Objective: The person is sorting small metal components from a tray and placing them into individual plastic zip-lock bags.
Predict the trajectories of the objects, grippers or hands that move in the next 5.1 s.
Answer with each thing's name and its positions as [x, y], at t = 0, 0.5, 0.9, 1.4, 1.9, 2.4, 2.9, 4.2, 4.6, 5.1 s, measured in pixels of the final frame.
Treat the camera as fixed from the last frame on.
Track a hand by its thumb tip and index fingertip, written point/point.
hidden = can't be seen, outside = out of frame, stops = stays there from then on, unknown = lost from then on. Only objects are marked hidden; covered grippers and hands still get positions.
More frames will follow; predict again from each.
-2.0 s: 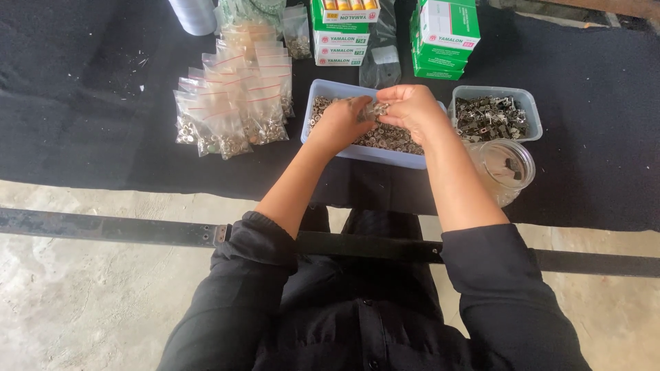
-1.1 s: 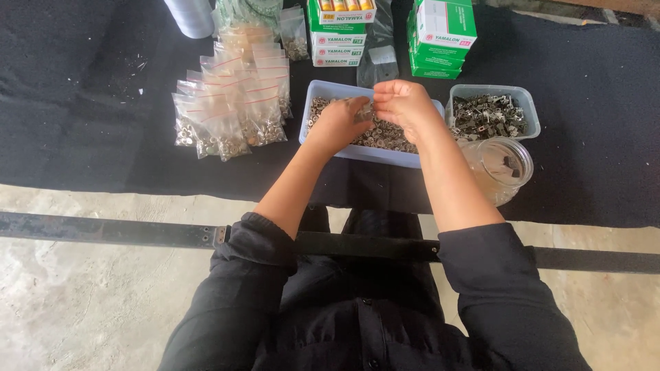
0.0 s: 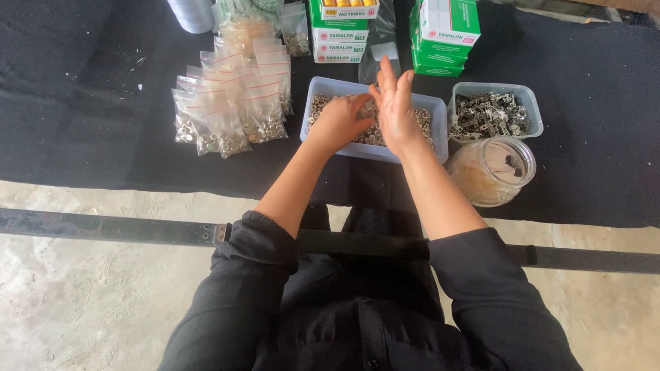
small clear zip-lock bag: [366, 108] [365, 108] [364, 108] [363, 108] [350, 101] [361, 153] [369, 185] [358, 195] [314, 187] [169, 135]
left hand: [369, 121]/[372, 103] [374, 121]/[369, 93] [374, 120]/[369, 95] [375, 121]/[366, 95] [336, 76]/[348, 62] [343, 114]/[370, 114] [373, 203]/[380, 189] [369, 214]/[368, 207] [323, 198]/[321, 198] [168, 142]/[171, 140]
right hand: [414, 76]/[384, 57] [420, 76]/[388, 69] [398, 85]/[382, 95] [381, 137]/[380, 126] [385, 134]/[382, 126] [388, 129]/[380, 128] [382, 166]/[380, 165] [367, 184]/[363, 182] [350, 209]/[348, 194] [352, 208]/[349, 195]

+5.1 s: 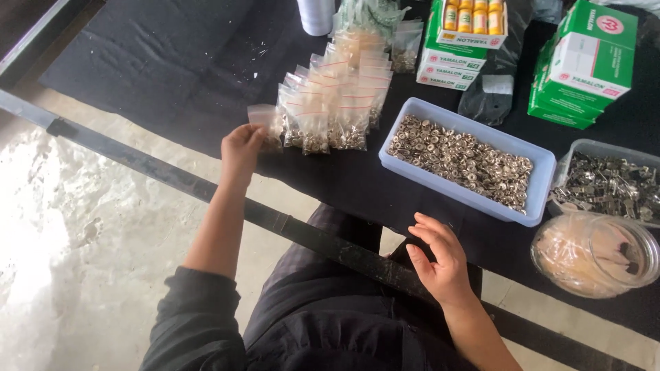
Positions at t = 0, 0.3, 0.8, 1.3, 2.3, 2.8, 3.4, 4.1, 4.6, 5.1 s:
small clear zip-lock bag: [265, 126] [277, 120] [281, 116] stops
small clear zip-lock bag: hidden hidden hidden hidden hidden [559, 223] [427, 255] [421, 255] [425, 255] [420, 285]
left hand: [263, 130]/[265, 128] [268, 119]/[268, 118] [260, 122]/[240, 97] [393, 269]/[408, 220] [398, 260]/[405, 221] [432, 250]/[467, 243] [428, 226]/[450, 227] [422, 235]/[438, 239] [436, 260]/[438, 250] [429, 310]/[444, 276]
right hand: [409, 242]/[410, 229] [408, 241]/[408, 229] [407, 240]/[405, 229] [437, 245]/[434, 240] [659, 259]/[653, 270] [549, 277]/[542, 277] [446, 267]/[461, 243] [445, 259]/[442, 245] [441, 270]/[436, 256] [418, 295]/[416, 302]

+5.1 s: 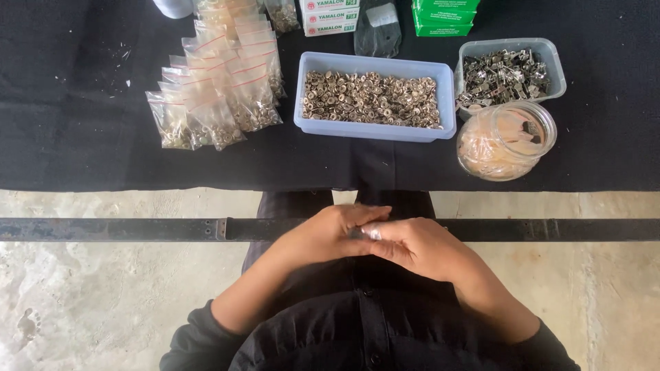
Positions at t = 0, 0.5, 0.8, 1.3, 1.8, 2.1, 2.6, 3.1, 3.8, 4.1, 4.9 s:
small clear zip-lock bag: [369, 233] [347, 207] [312, 175] [306, 81] [351, 52] [355, 66] [361, 80] stops
handful of small silver metal components: hidden hidden hidden hidden hidden [377, 96] [392, 91] [398, 79] [389, 81] [391, 82] [387, 74]
left hand: [384, 251]/[387, 215] [349, 214]/[361, 193] [314, 180]/[322, 159] [318, 90]/[308, 67] [367, 66]/[351, 43] [367, 80]/[351, 55] [367, 93]/[359, 67] [366, 97]/[359, 74] stops
right hand: [369, 243]/[373, 249] [367, 150]/[364, 146] [381, 134]/[369, 115] [373, 95]/[365, 82] [369, 120]/[368, 110] [383, 106]/[374, 102] [393, 79]/[388, 71] [400, 72]/[395, 60] [385, 76]/[381, 63] stops

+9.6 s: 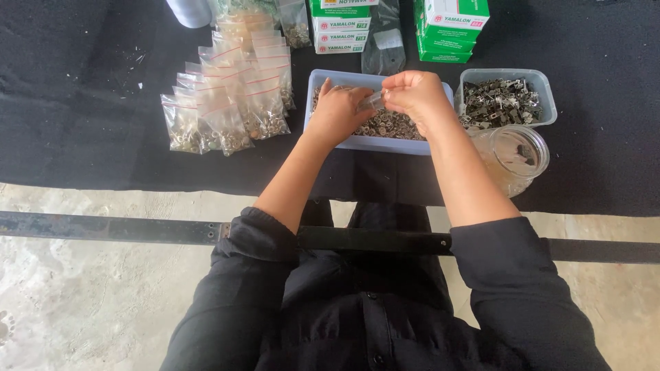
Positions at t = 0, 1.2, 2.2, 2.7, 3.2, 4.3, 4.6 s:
handful of small silver metal components: hidden hidden hidden [401, 114] [398, 107] [395, 95] [390, 96]
right hand: [386, 98]/[384, 84] [408, 53]/[385, 65] [379, 134]/[384, 116] [399, 105]/[396, 97] [398, 109]/[395, 95] [391, 98]/[389, 87] [387, 101]/[384, 88]

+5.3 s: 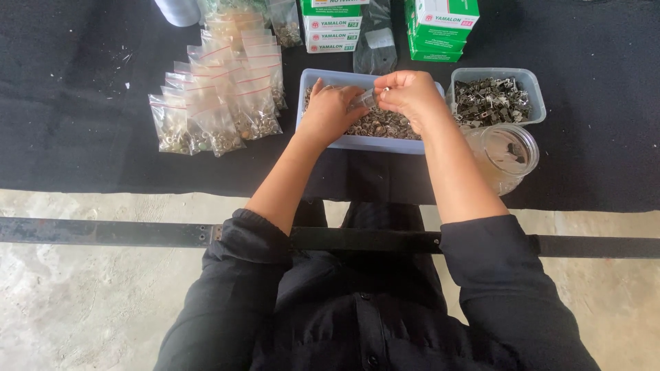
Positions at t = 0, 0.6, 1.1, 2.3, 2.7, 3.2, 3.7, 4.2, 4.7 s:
small clear zip-lock bag: [364, 100] [364, 99] [364, 100] [362, 99] [356, 82] [360, 118] [354, 149] [331, 209] [326, 220]
left hand: [364, 110]/[361, 95] [365, 111]/[362, 93] [364, 110]/[359, 99] [365, 111]/[360, 92] [361, 92]/[360, 80] [340, 92]/[377, 93] [364, 178]/[369, 158] [333, 202]/[338, 210] [325, 217]/[330, 228]
right hand: [380, 96]/[377, 83] [378, 94]/[375, 83] [379, 94]/[374, 87] [408, 67]/[371, 40] [440, 76]/[406, 47] [385, 96]/[374, 84] [363, 140]/[367, 137] [335, 193]/[345, 199] [343, 225]/[351, 224]

